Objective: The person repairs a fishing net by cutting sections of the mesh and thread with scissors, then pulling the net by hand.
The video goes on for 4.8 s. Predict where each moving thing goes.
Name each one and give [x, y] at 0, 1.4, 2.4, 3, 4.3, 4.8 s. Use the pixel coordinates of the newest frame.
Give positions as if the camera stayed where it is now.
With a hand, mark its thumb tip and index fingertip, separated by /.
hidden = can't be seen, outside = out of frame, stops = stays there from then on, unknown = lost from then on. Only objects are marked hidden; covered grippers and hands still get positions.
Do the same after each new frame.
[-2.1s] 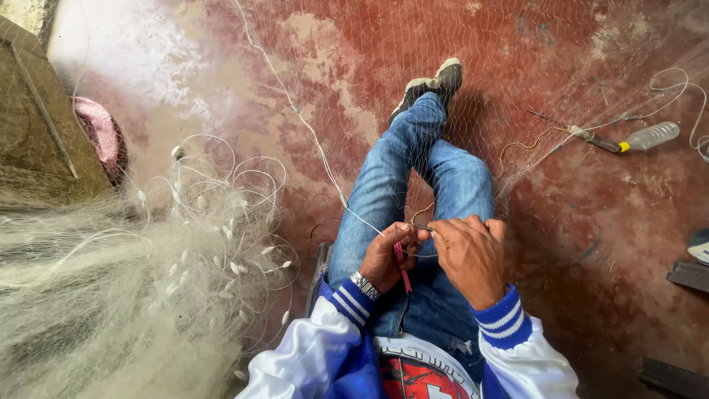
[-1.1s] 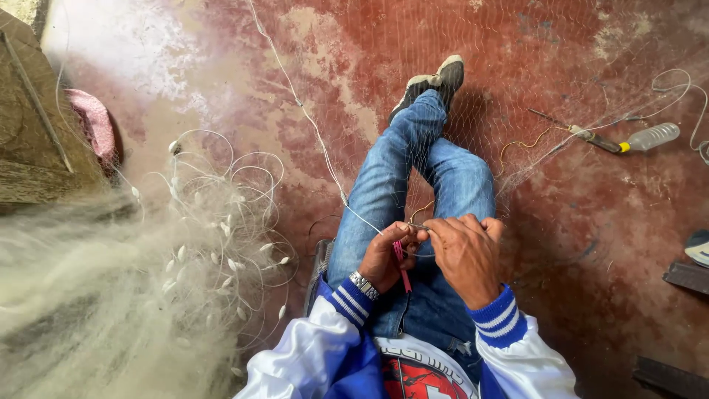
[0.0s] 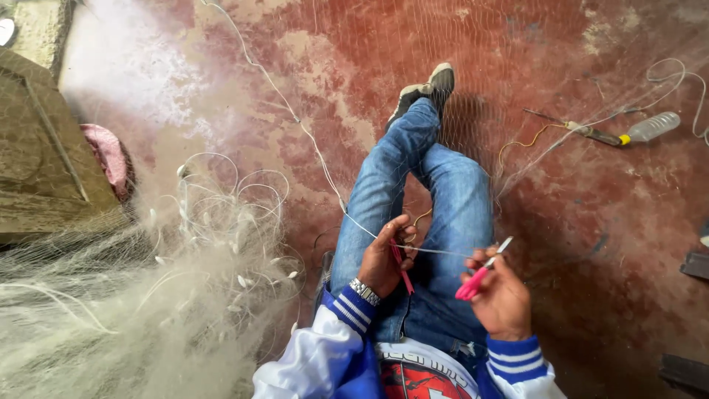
pink-handled scissors: [480, 274] [440, 269] [439, 275] [435, 256] [429, 231] [439, 224]
fishing net with white edge cord: [388, 242] [394, 235] [379, 230] [387, 226] [394, 226] [393, 225]
left hand: [392, 224]/[407, 218] [385, 222]/[393, 214] [379, 220]/[390, 214] [387, 220]/[395, 212] [393, 220]/[402, 214] [390, 219]/[401, 213]
right hand: [496, 259]/[490, 255] [433, 263]/[432, 258] [434, 259]/[431, 256] [432, 241]/[426, 239] [417, 225]/[416, 230] [442, 219]/[432, 222]

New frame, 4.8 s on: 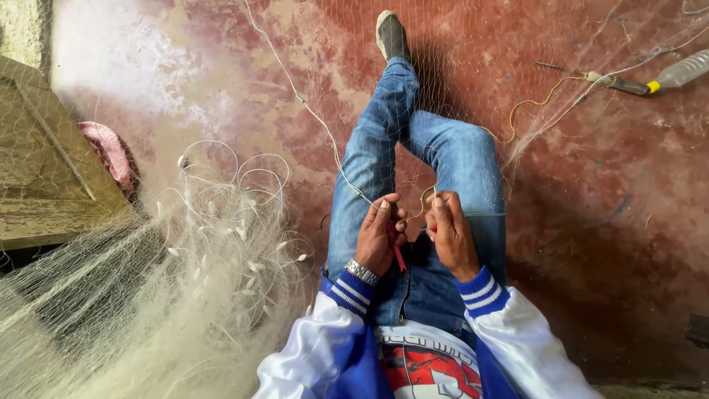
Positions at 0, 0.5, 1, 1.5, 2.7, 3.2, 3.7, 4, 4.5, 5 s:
pink-handled scissors: [435, 205] [431, 248] [426, 257] [424, 259] [413, 254] [412, 255] [413, 248] [416, 244] [470, 255] [463, 280]
fishing net with white edge cord: [388, 208] [387, 208] [385, 207] [386, 207] [387, 211] [387, 213] [388, 213] [388, 213] [381, 210] [380, 224]
left hand: [386, 202]/[397, 195] [386, 202]/[396, 196] [383, 202]/[393, 195] [384, 202]/[393, 196] [390, 204]/[399, 199] [391, 206]/[400, 199] [391, 206]/[400, 200] [391, 207]/[400, 201] [379, 199]/[388, 194] [378, 214]/[387, 208]
right hand: [438, 200]/[428, 203] [425, 228]/[417, 228] [413, 239]/[414, 241] [412, 245]/[416, 243] [411, 231]/[408, 233] [404, 233]/[408, 233] [406, 230]/[408, 230] [411, 230]/[410, 229] [470, 266]/[471, 253] [423, 279]/[428, 262]

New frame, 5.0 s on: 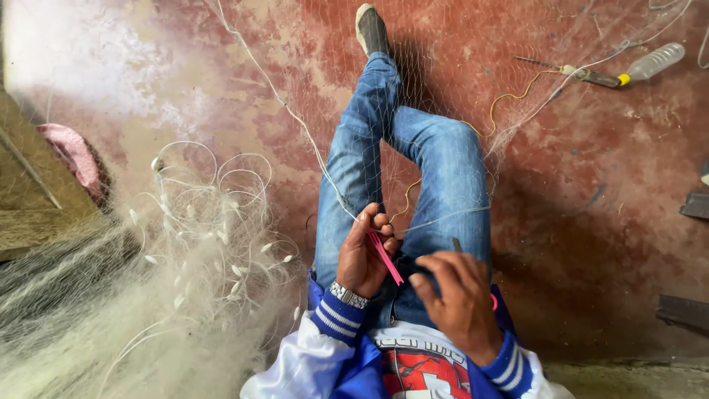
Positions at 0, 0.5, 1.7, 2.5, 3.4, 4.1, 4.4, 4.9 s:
pink netting needle: [384, 257] [391, 257] [432, 221] [508, 219] [449, 234] [442, 236] stops
fishing net with white edge cord: [368, 224] [365, 225] [386, 239] [388, 239] [383, 238] [386, 243] stops
left hand: [366, 214]/[375, 207] [365, 214]/[371, 208] [391, 234]/[389, 219] [388, 234]/[387, 219] [387, 231]/[380, 216] [397, 236]/[387, 216] stops
right hand: [415, 279]/[418, 261] [408, 277]/[403, 268] [438, 240]/[430, 229] [488, 230]/[478, 231] [430, 231]/[427, 229] [422, 235]/[419, 236] stops

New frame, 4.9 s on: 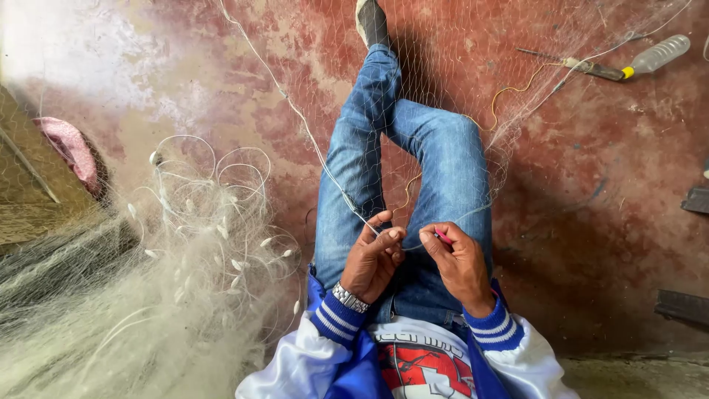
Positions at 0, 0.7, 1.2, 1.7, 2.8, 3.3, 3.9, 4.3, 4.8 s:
pink netting needle: [441, 236] [440, 238] [445, 234] [459, 228] [520, 248] [423, 252] [432, 239] stops
left hand: [398, 233]/[390, 214] [400, 235]/[390, 216] [396, 237]/[390, 222] [402, 242]/[396, 226] [399, 243]/[388, 228] [400, 242]/[390, 230] [395, 234]/[389, 231] stops
right hand: [423, 233]/[421, 233] [422, 235]/[420, 228] [439, 239]/[434, 228] [454, 235]/[435, 245] [516, 252]/[503, 243] [406, 252]/[411, 242] [422, 244]/[420, 247] [420, 248]/[419, 251] [417, 248]/[418, 253]

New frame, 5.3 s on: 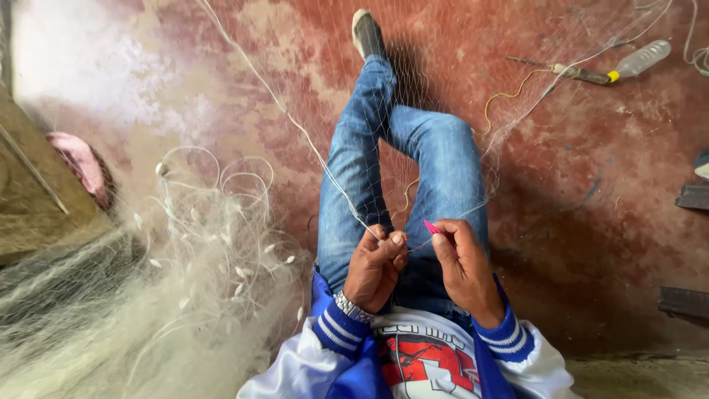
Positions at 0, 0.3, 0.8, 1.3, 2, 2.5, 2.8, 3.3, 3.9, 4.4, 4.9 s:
pink netting needle: [433, 228] [476, 235] [475, 269] [443, 301] [442, 358] [465, 325] [443, 300] [441, 300] [437, 297] stops
fishing net with white edge cord: [390, 244] [379, 251] [381, 275] [398, 284] [401, 292] [396, 286] stops
left hand: [401, 236]/[385, 234] [384, 242]/[370, 240] [389, 268]/[370, 267] [416, 288]/[398, 284] [417, 290]/[394, 289] [410, 280]/[388, 281] stops
right hand: [437, 233]/[432, 226] [481, 241]/[475, 230] [490, 276]/[472, 263] [449, 312]/[442, 277] [450, 349]/[441, 356] [480, 334]/[475, 316] [456, 311]/[448, 296] [455, 311]/[447, 296] [450, 307]/[441, 297] stops

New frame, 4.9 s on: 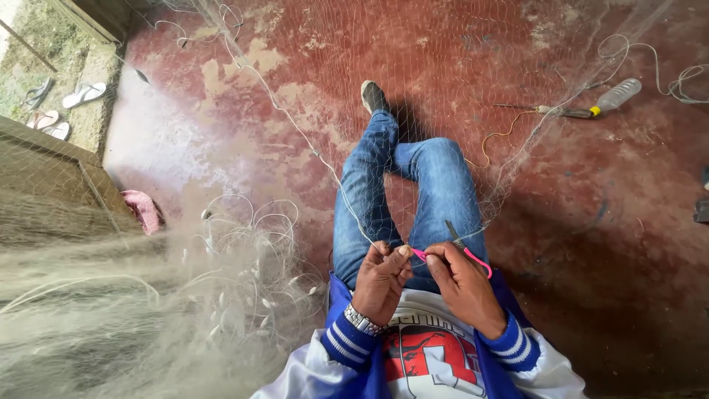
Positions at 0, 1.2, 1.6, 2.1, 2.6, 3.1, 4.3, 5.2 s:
pink netting needle: [421, 254] [438, 249] [390, 362] [395, 366] [400, 340] [427, 279] [484, 235] [476, 196]
left hand: [404, 250]/[387, 254] [410, 252]/[392, 254] [408, 251]/[388, 255] [405, 252]/[386, 256] [412, 265]/[386, 252] [395, 242]/[394, 245] [407, 252]/[396, 243] [411, 238]/[389, 232]
right hand: [430, 259]/[426, 259] [438, 262]/[435, 229] [384, 358]/[376, 352] [402, 368]/[385, 355] [407, 341]/[387, 331] [432, 268]/[416, 271] [486, 242]/[470, 231] [482, 199]/[467, 194]

